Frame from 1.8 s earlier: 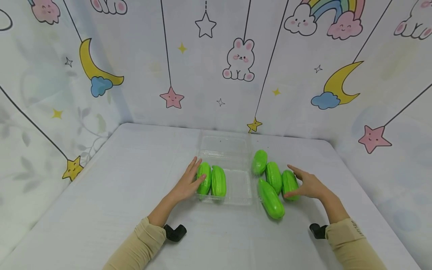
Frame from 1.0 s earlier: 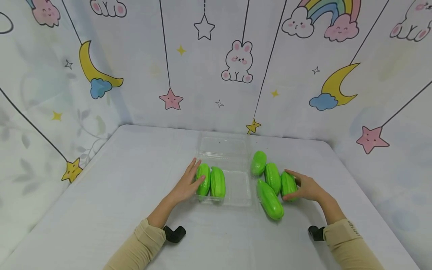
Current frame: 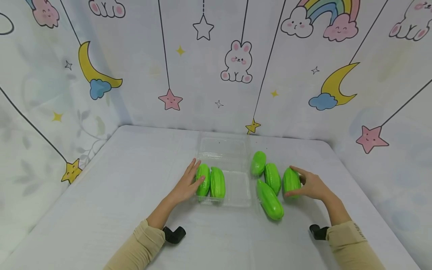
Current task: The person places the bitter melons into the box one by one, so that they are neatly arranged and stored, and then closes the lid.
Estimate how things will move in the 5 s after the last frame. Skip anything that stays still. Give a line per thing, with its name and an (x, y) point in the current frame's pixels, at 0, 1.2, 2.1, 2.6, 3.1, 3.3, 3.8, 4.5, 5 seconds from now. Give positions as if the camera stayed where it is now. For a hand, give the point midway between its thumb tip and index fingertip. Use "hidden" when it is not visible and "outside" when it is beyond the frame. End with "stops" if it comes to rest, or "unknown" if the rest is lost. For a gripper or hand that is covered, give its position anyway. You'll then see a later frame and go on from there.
green bitter melon: (292, 184) (274, 177) (255, 177) (247, 177) (243, 177) (240, 178) (233, 181) (231, 183) (230, 184)
right hand: (291, 181) (273, 175) (252, 175) (245, 176) (241, 177) (237, 177) (230, 179) (227, 181) (225, 182)

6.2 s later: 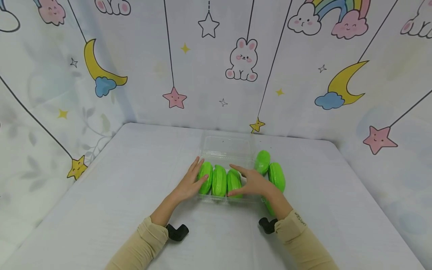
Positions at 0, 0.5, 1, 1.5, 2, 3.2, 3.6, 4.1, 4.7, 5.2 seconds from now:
right hand: (230, 180) (236, 179) (245, 179) (256, 180) (269, 182) (272, 195) (272, 199) stops

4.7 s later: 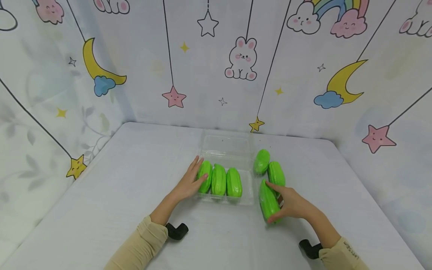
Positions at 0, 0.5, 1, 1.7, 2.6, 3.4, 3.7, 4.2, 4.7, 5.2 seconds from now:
long green bitter melon with pointed tip: (269, 202) (272, 200) (278, 193) (276, 188) (261, 180) (252, 177) (249, 177) (247, 178) stops
right hand: (269, 201) (271, 199) (278, 191) (276, 187) (261, 179) (250, 174) (246, 175) stops

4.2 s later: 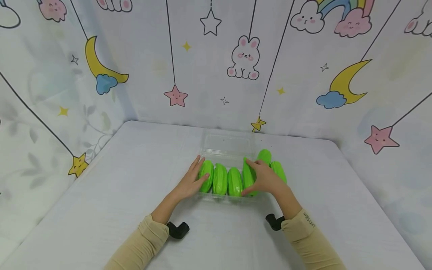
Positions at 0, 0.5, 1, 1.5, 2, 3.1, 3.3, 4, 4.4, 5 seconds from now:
right hand: (245, 177) (246, 179) (246, 177) (253, 175) (261, 175) (278, 173) (280, 172) (280, 174) (279, 175) (278, 177)

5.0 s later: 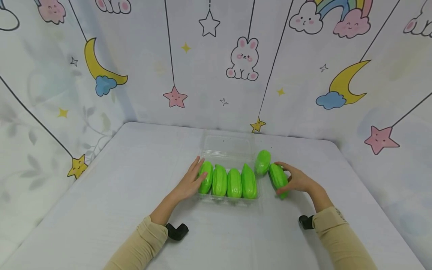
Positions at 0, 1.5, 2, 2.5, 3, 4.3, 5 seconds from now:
green bitter melon: (279, 181) (282, 176) (279, 173) (270, 172) (258, 173) (222, 175) (215, 175)
right hand: (278, 178) (281, 172) (278, 169) (269, 168) (256, 169) (219, 171) (210, 171)

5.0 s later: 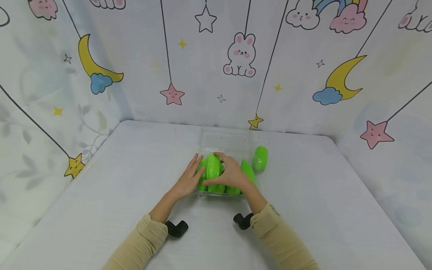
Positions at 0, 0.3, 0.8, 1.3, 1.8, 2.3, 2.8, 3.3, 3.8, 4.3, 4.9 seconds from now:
right hand: (209, 168) (207, 168) (208, 166) (213, 163) (223, 160) (234, 158) (246, 156) (257, 152) (264, 152) (266, 152) (268, 153)

